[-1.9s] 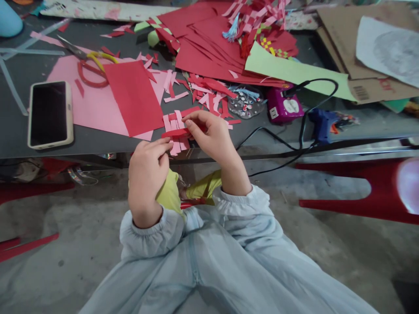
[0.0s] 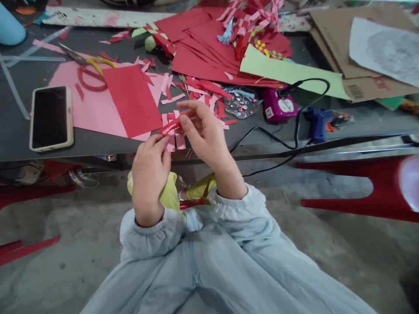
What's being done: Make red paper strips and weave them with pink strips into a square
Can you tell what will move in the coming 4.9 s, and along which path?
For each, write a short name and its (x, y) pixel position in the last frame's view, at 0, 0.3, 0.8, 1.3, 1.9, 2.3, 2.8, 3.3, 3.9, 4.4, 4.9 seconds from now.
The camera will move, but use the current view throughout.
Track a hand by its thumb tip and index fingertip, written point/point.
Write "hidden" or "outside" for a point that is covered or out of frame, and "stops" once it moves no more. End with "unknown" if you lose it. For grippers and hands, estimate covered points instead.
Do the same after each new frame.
red paper strip: (172, 126) (170, 126) (170, 125) (167, 127) (174, 123) (176, 127) (176, 126) (179, 127) (178, 132) stops
left hand: (166, 149)/(171, 138) (165, 148)/(170, 138) (166, 148)/(171, 137) (165, 149)/(170, 139) (169, 152)/(174, 139) (172, 152)/(174, 141) (168, 151)/(172, 138) (168, 152)/(174, 139) (173, 154)/(179, 142) (174, 154)/(181, 143) (175, 153)/(180, 137)
right hand: (182, 117)/(176, 107) (185, 138)/(183, 133) (176, 147)/(173, 147) (180, 137)/(176, 139) (185, 117)/(182, 125) (183, 129)/(179, 131) (177, 147)/(176, 145) (194, 140)/(193, 135) (189, 144)/(193, 141) (187, 147)/(185, 145) (191, 142)/(188, 144)

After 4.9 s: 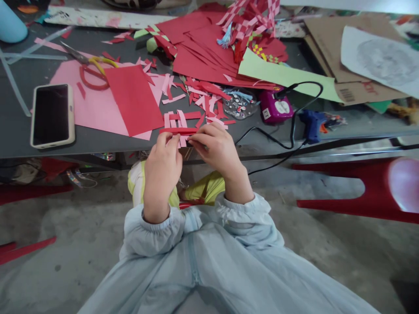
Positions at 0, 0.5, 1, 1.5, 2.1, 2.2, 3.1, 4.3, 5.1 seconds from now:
red paper strip: (179, 131) (175, 128) (174, 119) (177, 128) (180, 132) (180, 132) (179, 132) (174, 136) (180, 132)
left hand: (175, 152)/(181, 136) (175, 153)/(183, 140) (174, 151)/(173, 129) (165, 152)/(178, 145) (158, 149)/(169, 144) (158, 149)/(169, 143) (167, 149)/(174, 139) (165, 149)/(170, 131) (171, 153)/(176, 135)
right hand: (191, 140)/(188, 143) (203, 111)/(200, 116) (198, 122)/(195, 125) (187, 140)/(184, 141) (191, 133)/(190, 129) (189, 135)/(189, 129) (194, 127)/(188, 131) (178, 135)/(177, 140) (189, 115)/(188, 121)

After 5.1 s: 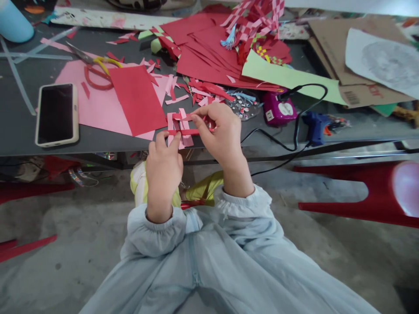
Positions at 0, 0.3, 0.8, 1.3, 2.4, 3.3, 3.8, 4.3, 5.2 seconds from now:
pink and red woven paper piece: (179, 126) (178, 125) (179, 127) (180, 126) (184, 135) (185, 141) (185, 144) (184, 155) (187, 163)
red paper strip: (183, 133) (178, 132) (182, 131) (182, 130) (189, 138) (190, 148) (191, 149) (192, 159) (197, 171)
left hand: (174, 154)/(179, 135) (174, 155)/(180, 136) (155, 146)/(159, 142) (170, 146)/(169, 160) (177, 146)/(176, 159) (190, 154)/(183, 161) (195, 158)/(188, 165) (202, 163)/(195, 164) (210, 177)/(199, 176)
right hand: (193, 115)/(191, 121) (186, 128)/(184, 132) (183, 148)/(183, 148) (195, 141)/(191, 129) (203, 160)/(194, 159) (194, 154)/(191, 168) (194, 158)/(189, 165) (197, 167)/(193, 173) (209, 169)/(208, 175)

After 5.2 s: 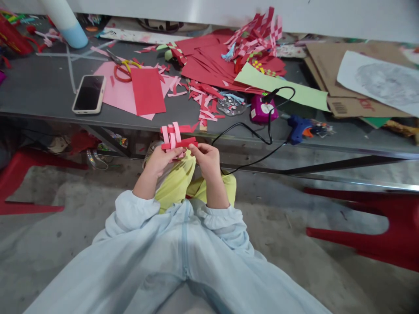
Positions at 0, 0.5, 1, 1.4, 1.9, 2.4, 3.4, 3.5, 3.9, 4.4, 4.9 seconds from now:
pink and red woven paper piece: (172, 136) (175, 138) (178, 140) (180, 139) (184, 142) (182, 150) stops
red paper strip: (179, 144) (182, 147) (186, 140) (188, 137) (193, 138) (189, 145) stops
left hand: (187, 148)/(183, 152) (190, 152)/(188, 154) (191, 156)/(190, 157) (192, 156)/(191, 157) (194, 161)/(193, 160) (189, 153)/(189, 157) (187, 152)/(189, 162) (186, 150)/(191, 159) (184, 149)/(191, 155) (184, 150)/(189, 157) (188, 154)/(187, 160)
right hand: (189, 144)/(191, 154) (191, 144)/(192, 154) (196, 138)/(199, 150) (199, 135)/(200, 148) (194, 133)/(198, 148) (190, 137)/(194, 146) (195, 136)/(196, 145) (195, 136)/(196, 146) (195, 136)/(196, 146) (189, 140)/(189, 149) (188, 138)/(191, 148)

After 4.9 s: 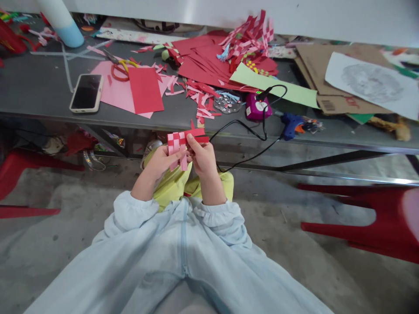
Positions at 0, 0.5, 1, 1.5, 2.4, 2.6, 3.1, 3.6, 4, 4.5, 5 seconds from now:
pink and red woven paper piece: (178, 145) (179, 145) (178, 146) (176, 146) (172, 113) (169, 112) (174, 116) (175, 118) (172, 112) stops
red paper strip: hidden hidden hidden hidden hidden hidden (206, 89) (202, 89) (204, 84) (190, 99) (181, 122)
right hand: (186, 135)/(189, 145) (187, 133)/(191, 146) (184, 129)/(191, 146) (183, 131)/(190, 145) (196, 118)/(188, 121) (199, 122)/(193, 125) (210, 102)/(208, 103) (210, 98)/(215, 93) (216, 87)/(216, 85) (203, 110)/(202, 108) (196, 129)/(191, 126)

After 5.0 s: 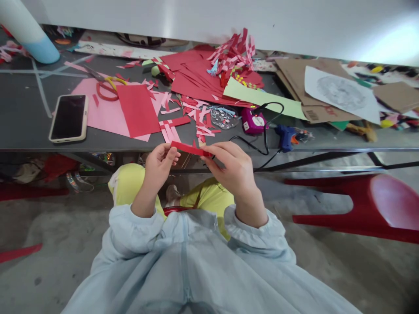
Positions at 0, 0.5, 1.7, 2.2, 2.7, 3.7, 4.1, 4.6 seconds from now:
red paper strip: (190, 149) (188, 158) (183, 158) (185, 162) (186, 163) (193, 156) (196, 156) (197, 158)
left hand: (176, 146)/(176, 150) (178, 150)/(176, 155) (160, 157)/(170, 151) (164, 155)/(171, 148) (165, 156)/(173, 153) (170, 150)/(170, 151) (173, 147)/(172, 152) (174, 145)/(175, 145)
right hand: (206, 156)/(199, 152) (193, 165)/(190, 159) (192, 161)/(193, 164) (193, 163)/(194, 166) (194, 164)/(195, 167) (203, 158)/(203, 161) stops

